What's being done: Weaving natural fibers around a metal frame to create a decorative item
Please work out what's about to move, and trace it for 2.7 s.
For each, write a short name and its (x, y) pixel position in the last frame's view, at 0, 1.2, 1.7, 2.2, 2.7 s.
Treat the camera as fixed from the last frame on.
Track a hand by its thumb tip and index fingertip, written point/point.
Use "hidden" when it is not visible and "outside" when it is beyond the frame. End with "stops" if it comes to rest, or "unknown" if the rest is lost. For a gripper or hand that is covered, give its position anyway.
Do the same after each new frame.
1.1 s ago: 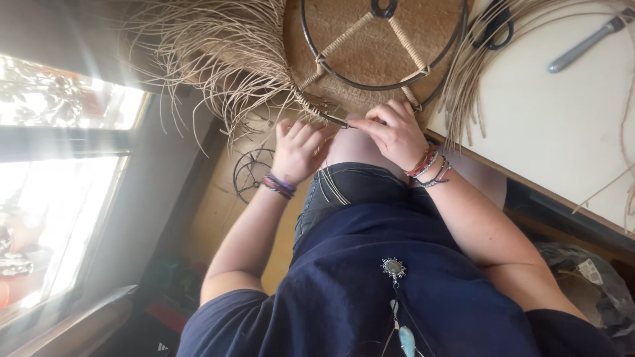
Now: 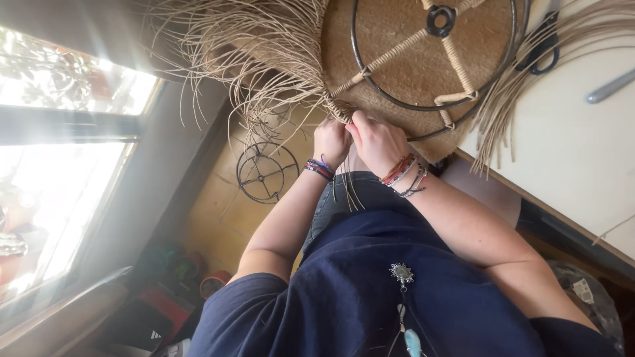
small bunch of fiber strands: (345, 173) (344, 169) (340, 161) (341, 159) (339, 151)
left hand: (351, 122)/(347, 127) (349, 116)/(343, 118) (346, 130)/(336, 112) (348, 119)/(331, 121) (328, 123)/(324, 117)
right hand: (348, 127)/(358, 125) (345, 117)/(353, 121) (358, 118)/(368, 116) (349, 118)/(365, 121) (340, 118)/(355, 125)

